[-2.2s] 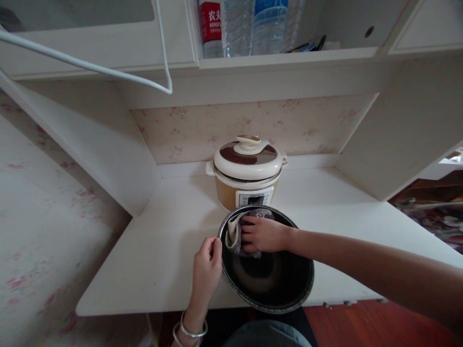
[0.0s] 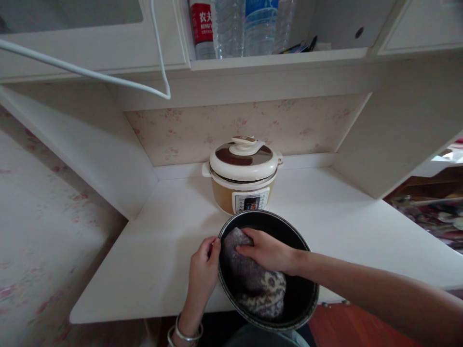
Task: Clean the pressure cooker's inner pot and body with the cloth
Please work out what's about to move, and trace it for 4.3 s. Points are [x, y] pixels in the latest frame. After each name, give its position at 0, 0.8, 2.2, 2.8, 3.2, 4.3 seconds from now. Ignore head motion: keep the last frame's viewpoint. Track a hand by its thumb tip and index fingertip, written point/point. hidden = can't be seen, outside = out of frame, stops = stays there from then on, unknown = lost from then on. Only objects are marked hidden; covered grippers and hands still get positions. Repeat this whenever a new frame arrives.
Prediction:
black inner pot: [268, 270] [267, 269] [256, 277] [315, 303] [275, 295] [214, 264]
gray patterned cloth: [253, 276] [369, 227] [318, 235] [283, 211] [289, 212] [267, 243]
left hand: [218, 240]/[220, 239] [273, 329]/[271, 329] outside/[258, 345] unknown
right hand: [238, 250]/[235, 245] [417, 224]/[381, 214] [326, 237]/[307, 226] [303, 214]/[291, 224] [306, 221]/[289, 213] [266, 260]/[261, 245]

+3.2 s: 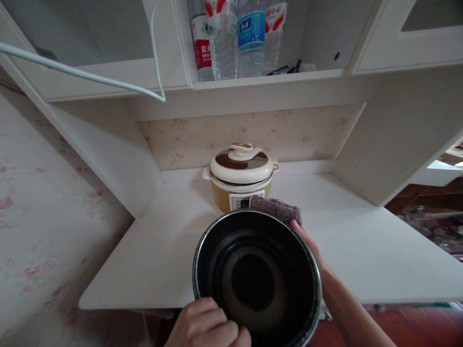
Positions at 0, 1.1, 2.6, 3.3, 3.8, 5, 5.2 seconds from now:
black inner pot: [257, 281] [206, 253] [213, 244] [215, 250] [206, 250] [199, 248] [196, 245]
gray patterned cloth: [277, 211] [259, 242] [260, 238] hidden hidden [250, 250] [247, 254]
left hand: [239, 323]/[241, 333] [232, 283]/[233, 278] [190, 280]/[204, 268] [213, 293]/[218, 294] [226, 290]/[228, 287] [174, 289]/[191, 275] [182, 291]/[196, 276]
right hand: [291, 219]/[277, 213] [256, 257]/[254, 244] [256, 251]/[256, 237] unknown

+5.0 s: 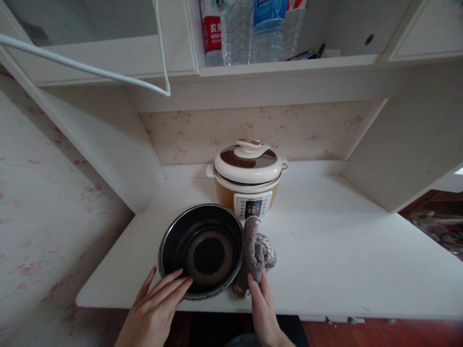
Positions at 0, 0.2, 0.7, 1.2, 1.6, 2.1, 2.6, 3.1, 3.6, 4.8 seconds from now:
black inner pot: [201, 252] [199, 249] [199, 247] [199, 246] [195, 244] [194, 239] [188, 225] [180, 214] stops
gray patterned cloth: [255, 254] [251, 259] [250, 256] [250, 252] [245, 261] [243, 255] [224, 272] [238, 260] [233, 231] [220, 254]
left hand: [174, 296]/[192, 280] [182, 298]/[198, 282] [195, 303]/[208, 280] [170, 291]/[182, 274] [192, 288]/[200, 277] [177, 285]/[184, 267] [187, 260]/[192, 252] [200, 241]/[200, 234] unknown
right hand: [250, 276]/[251, 259] [245, 281]/[248, 264] [248, 271]/[251, 255] [248, 265]/[252, 249] [236, 280]/[242, 263] [238, 265]/[241, 251] [228, 278]/[228, 262] [254, 246]/[250, 235] [237, 242]/[231, 230] [280, 157]/[279, 163]

